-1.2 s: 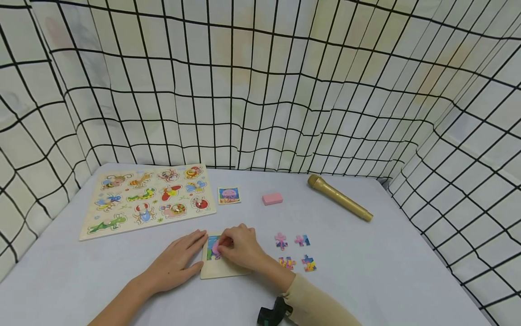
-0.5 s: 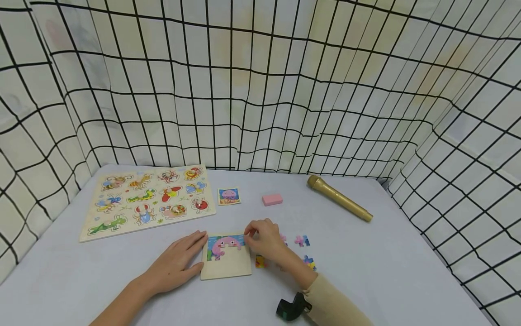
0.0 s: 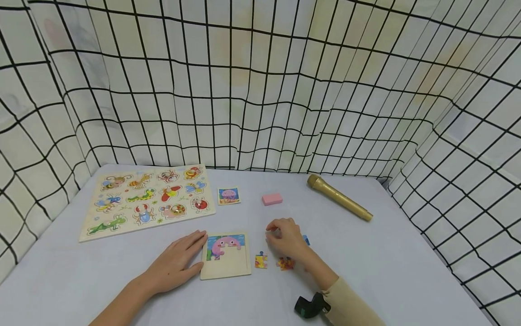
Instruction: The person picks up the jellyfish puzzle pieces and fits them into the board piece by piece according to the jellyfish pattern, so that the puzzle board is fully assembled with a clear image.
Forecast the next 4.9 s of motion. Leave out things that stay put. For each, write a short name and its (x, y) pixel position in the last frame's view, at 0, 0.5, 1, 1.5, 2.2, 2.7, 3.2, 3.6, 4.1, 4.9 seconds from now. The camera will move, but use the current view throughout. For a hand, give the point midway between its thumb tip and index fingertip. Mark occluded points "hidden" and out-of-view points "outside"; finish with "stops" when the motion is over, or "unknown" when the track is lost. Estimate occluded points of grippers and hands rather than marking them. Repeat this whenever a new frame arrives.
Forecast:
pink jigsaw piece with jellyfish mouth and tentacles: (282, 240) (282, 240) (283, 242) (282, 241) (277, 240) (264, 238) (250, 241) (235, 246) (227, 251) (225, 253)
right hand: (256, 233) (269, 238) (272, 240) (272, 240) (267, 234) (254, 232) (240, 233) (226, 238) (219, 243) (217, 246)

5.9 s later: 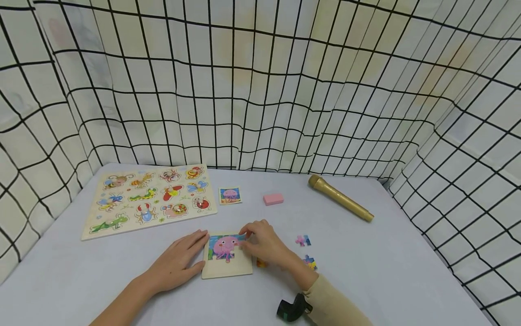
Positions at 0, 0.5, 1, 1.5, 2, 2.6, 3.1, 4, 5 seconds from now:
pink and blue jigsaw piece: (303, 241) (303, 241) (303, 241) (303, 241) (304, 239) (304, 239) (303, 238) (283, 233) (249, 241)
right hand: (231, 239) (249, 233) (271, 229) (288, 231) (289, 235) (289, 239) (289, 237) (269, 229) (235, 238)

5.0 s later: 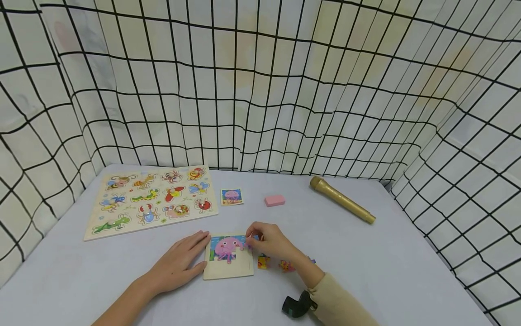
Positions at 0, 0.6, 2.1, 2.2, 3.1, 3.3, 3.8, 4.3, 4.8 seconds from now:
pink and blue jigsaw piece: (251, 242) (239, 248) (239, 251) stops
right hand: (237, 238) (226, 243) (228, 246) (228, 247) (225, 252) (226, 252) (234, 247) (249, 250) (257, 256)

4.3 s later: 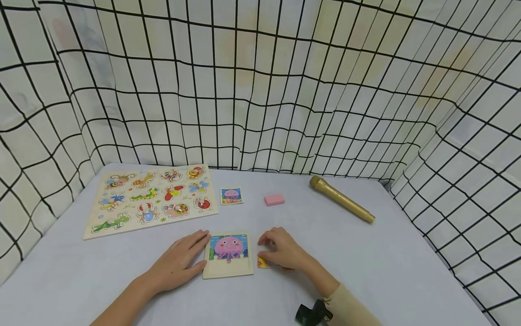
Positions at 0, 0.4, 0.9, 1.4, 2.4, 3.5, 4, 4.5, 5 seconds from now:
yellow corner jigsaw piece with blue tab: (262, 263) (262, 263) (262, 261) (262, 261) (262, 259) (241, 256) (225, 262) (215, 263) (214, 265)
right hand: (249, 249) (256, 255) (256, 260) (256, 261) (255, 255) (233, 252) (218, 257) (209, 257) (209, 260)

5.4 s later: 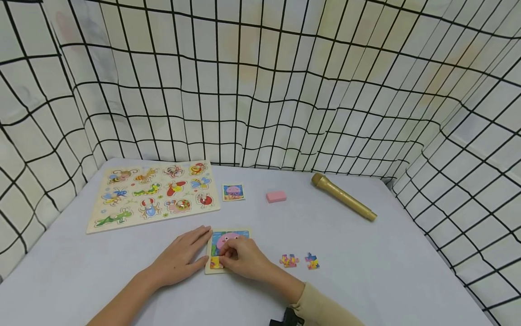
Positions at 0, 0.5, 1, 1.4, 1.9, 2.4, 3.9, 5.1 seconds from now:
orange, yellow and pink jigsaw piece: (289, 260) (289, 260) (289, 260) (289, 260) (289, 260) (289, 260) (289, 261) (279, 257)
right hand: (211, 258) (210, 261) (209, 262) (211, 262) (211, 262) (225, 256) (276, 261) (266, 252)

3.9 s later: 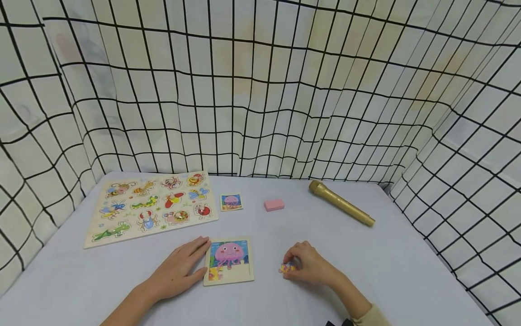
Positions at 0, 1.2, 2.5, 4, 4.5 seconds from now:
orange, yellow and pink jigsaw piece: (287, 269) (277, 265) (246, 265) (227, 270) (227, 271)
right hand: (275, 269) (265, 261) (233, 257) (216, 264) (214, 267)

